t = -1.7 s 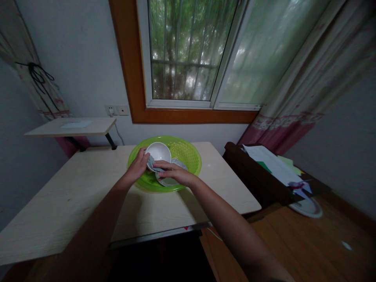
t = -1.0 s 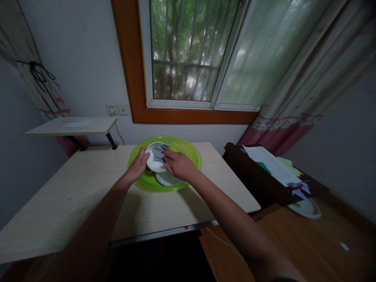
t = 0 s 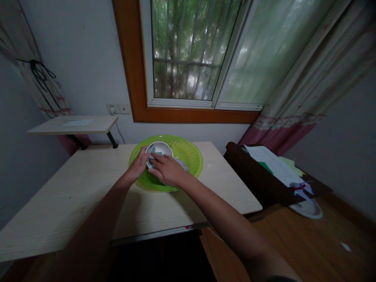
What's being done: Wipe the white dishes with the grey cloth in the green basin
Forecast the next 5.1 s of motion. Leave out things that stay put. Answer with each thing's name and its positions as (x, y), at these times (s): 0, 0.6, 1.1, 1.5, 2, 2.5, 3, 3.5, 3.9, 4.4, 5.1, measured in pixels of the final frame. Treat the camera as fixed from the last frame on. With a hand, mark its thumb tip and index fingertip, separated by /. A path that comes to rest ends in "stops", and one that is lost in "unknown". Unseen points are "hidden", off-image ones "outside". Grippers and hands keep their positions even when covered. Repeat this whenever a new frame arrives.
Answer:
grey cloth: (153, 157) (156, 159) (150, 158) (151, 161) (154, 166) (155, 166) (155, 167) (152, 165) (161, 161) (165, 156) (151, 166)
right hand: (150, 171)/(148, 161) (150, 177)/(158, 169) (147, 180)/(145, 162) (151, 172)/(152, 154) (151, 174)/(149, 163) (158, 175)/(158, 169) (157, 175)/(151, 162) (156, 171)/(150, 162) (162, 172)/(159, 171) (167, 165)/(164, 165) (150, 169)/(145, 160)

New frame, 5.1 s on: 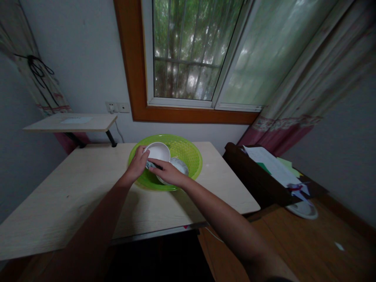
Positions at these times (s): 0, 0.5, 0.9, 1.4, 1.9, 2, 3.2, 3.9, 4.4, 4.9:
grey cloth: (150, 165) (164, 156) (151, 165) (157, 163) (153, 165) (152, 165) (157, 162) (151, 163) (157, 151) (151, 162)
right hand: (150, 169)/(145, 160) (158, 169)/(160, 167) (150, 166)/(146, 168) (156, 168)/(155, 171) (153, 168)/(153, 173) (153, 166)/(150, 170) (155, 171)/(157, 170) (158, 169)/(146, 162) (158, 162)/(156, 158) (158, 171)/(148, 167)

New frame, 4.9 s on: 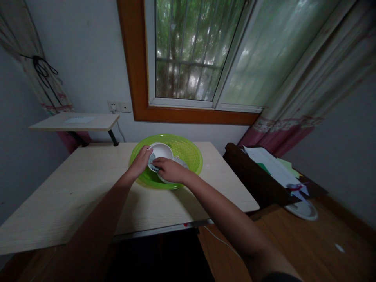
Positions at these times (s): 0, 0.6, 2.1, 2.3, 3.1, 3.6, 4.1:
grey cloth: (153, 161) (157, 155) (159, 154) (160, 162) (153, 165) (158, 159) (164, 153)
right hand: (159, 170)/(150, 165) (160, 161)/(155, 155) (163, 160)/(161, 160) (166, 166)/(163, 164) (155, 176)/(150, 163) (161, 168)/(157, 167) (166, 163)/(163, 161)

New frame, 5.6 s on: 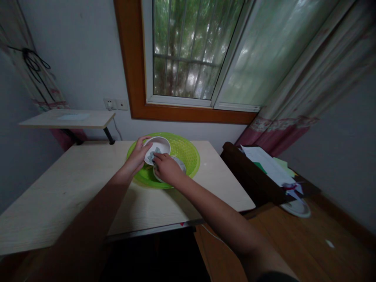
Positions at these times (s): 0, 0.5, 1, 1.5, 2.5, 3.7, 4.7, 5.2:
white bowl with red pattern: (157, 150) (157, 151) (158, 151) (150, 146) (162, 151) (172, 147) (166, 151) (158, 155)
grey cloth: (154, 155) (154, 156) (155, 158) (167, 156) (176, 159) (180, 147) (178, 146) (170, 148)
left hand: (153, 143)/(150, 137) (151, 144)/(152, 138) (152, 143)/(153, 137) (143, 139)/(143, 135) (155, 145)/(156, 144) (163, 141)/(167, 141) (163, 152)/(165, 150) (153, 157)/(156, 153)
right hand: (156, 167)/(152, 160) (159, 170)/(152, 162) (157, 170)/(153, 162) (172, 155)/(169, 154) (172, 150)/(169, 148) (172, 151)/(177, 140) (183, 151)/(179, 140) (174, 153)/(168, 144)

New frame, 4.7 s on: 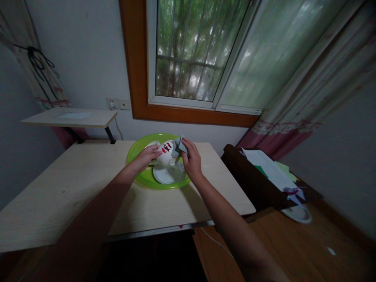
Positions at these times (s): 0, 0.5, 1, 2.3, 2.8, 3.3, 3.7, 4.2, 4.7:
white bowl with red pattern: (166, 152) (158, 155) (154, 155) (155, 156) (155, 156) (156, 156) (154, 157) stops
grey cloth: (179, 147) (171, 149) (160, 151) (165, 148) (164, 148) (167, 149) (158, 152) (164, 151) (154, 155)
left hand: (164, 153)/(166, 150) (154, 157)/(157, 154) (154, 160)/(156, 157) (152, 158)/(154, 153) (151, 157)/(154, 152) (151, 158)/(153, 153) (151, 159)/(153, 155) stops
right hand: (184, 152)/(180, 141) (175, 154)/(169, 145) (164, 162)/(156, 152) (165, 157)/(162, 147) (170, 160)/(161, 148) (171, 158)/(165, 145) (166, 165)/(155, 153) (166, 159)/(162, 148) (160, 168)/(151, 157)

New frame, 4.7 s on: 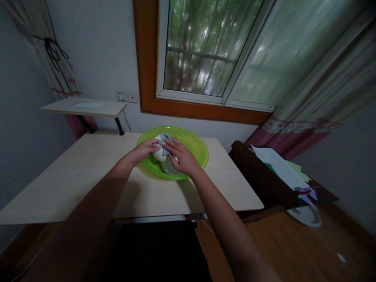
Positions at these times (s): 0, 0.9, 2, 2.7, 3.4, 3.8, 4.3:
grey cloth: (165, 143) (167, 145) (178, 142) (179, 143) (177, 141) (180, 142) (176, 141)
left hand: (162, 148)/(165, 145) (161, 147)/(163, 143) (159, 144)/(160, 140) (170, 153)/(166, 134) (168, 155)/(163, 140) (167, 156)/(162, 142) (167, 156)/(161, 144)
right hand: (171, 156)/(162, 145) (176, 154)/(165, 148) (170, 150)/(177, 134) (171, 152)/(178, 136) (175, 147)/(175, 137) (181, 145)/(177, 137) (174, 147)/(173, 135)

